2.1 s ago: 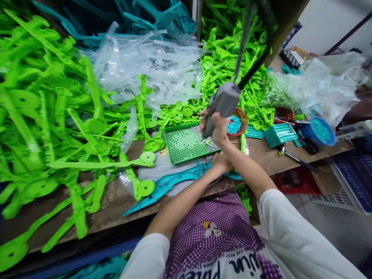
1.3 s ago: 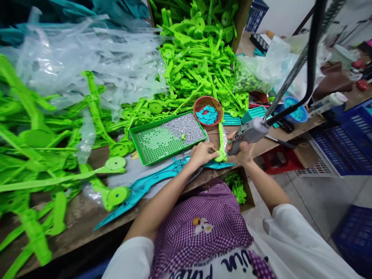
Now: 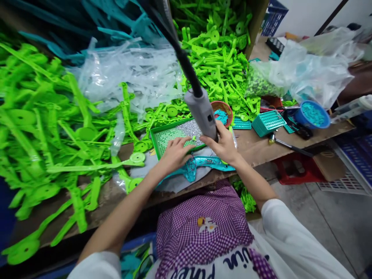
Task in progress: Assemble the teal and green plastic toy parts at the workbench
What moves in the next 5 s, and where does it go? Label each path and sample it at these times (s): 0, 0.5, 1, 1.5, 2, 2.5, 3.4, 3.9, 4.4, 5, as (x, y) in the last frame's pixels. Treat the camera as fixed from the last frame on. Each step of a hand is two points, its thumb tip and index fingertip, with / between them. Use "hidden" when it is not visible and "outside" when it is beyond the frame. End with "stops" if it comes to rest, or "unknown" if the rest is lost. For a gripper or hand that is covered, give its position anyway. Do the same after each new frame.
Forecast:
gray electric screwdriver: (202, 113) (170, 92) (114, 103) stops
left hand: (189, 152)/(194, 148) (184, 164)/(182, 166) (186, 180)/(185, 182) (194, 162)/(210, 162) (202, 156)/(205, 158) (198, 157)/(199, 159) (194, 160)/(201, 157) (190, 167)/(195, 164) (191, 165)/(190, 154) (192, 160)/(195, 155)
right hand: (200, 137)/(201, 124) (190, 131)/(193, 118) (192, 184)/(190, 182) (193, 190)/(189, 188) (196, 182)/(194, 181) (210, 166)/(210, 162) (195, 187)/(193, 179) (197, 159)/(196, 157) (199, 173)/(193, 175) (199, 181)/(194, 181)

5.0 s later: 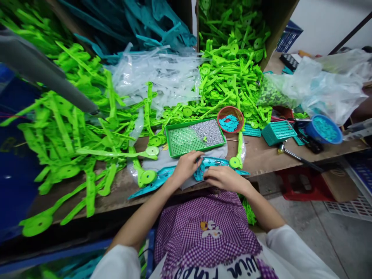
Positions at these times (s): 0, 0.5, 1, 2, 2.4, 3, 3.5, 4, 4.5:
left hand: (201, 159)/(204, 155) (200, 171)/(203, 168) (199, 173)/(202, 173) (203, 158)/(197, 162) (204, 172)/(208, 174) (204, 166)/(205, 164) (205, 166)/(205, 166) (205, 168)/(207, 165) (205, 170)/(207, 165)
right hand: (207, 179)/(203, 179) (211, 160)/(210, 160) (202, 157)/(199, 157) (203, 163)/(202, 163) (195, 150)/(198, 156) (206, 162)/(205, 162) (206, 161)/(204, 160) (209, 161)/(208, 163) (207, 159)/(207, 162)

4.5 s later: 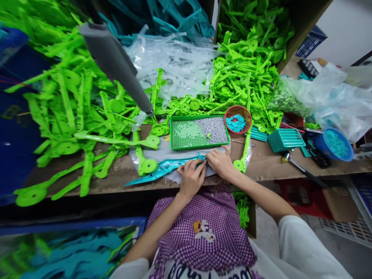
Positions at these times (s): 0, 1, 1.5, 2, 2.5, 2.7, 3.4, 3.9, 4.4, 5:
left hand: (204, 167)/(207, 163) (205, 167)/(207, 164) (204, 170)/(207, 166) (207, 157)/(208, 157) (208, 164)/(207, 164) (208, 167)/(210, 167) (206, 170)/(211, 167) stops
right hand: (207, 157)/(207, 160) (206, 158)/(208, 158) (206, 160)/(207, 160) (207, 159)/(208, 158) (220, 149)/(218, 150) (242, 138)/(233, 134) (221, 161)/(221, 162) (224, 159)/(220, 159) (222, 166)/(220, 165) (220, 175)/(217, 167)

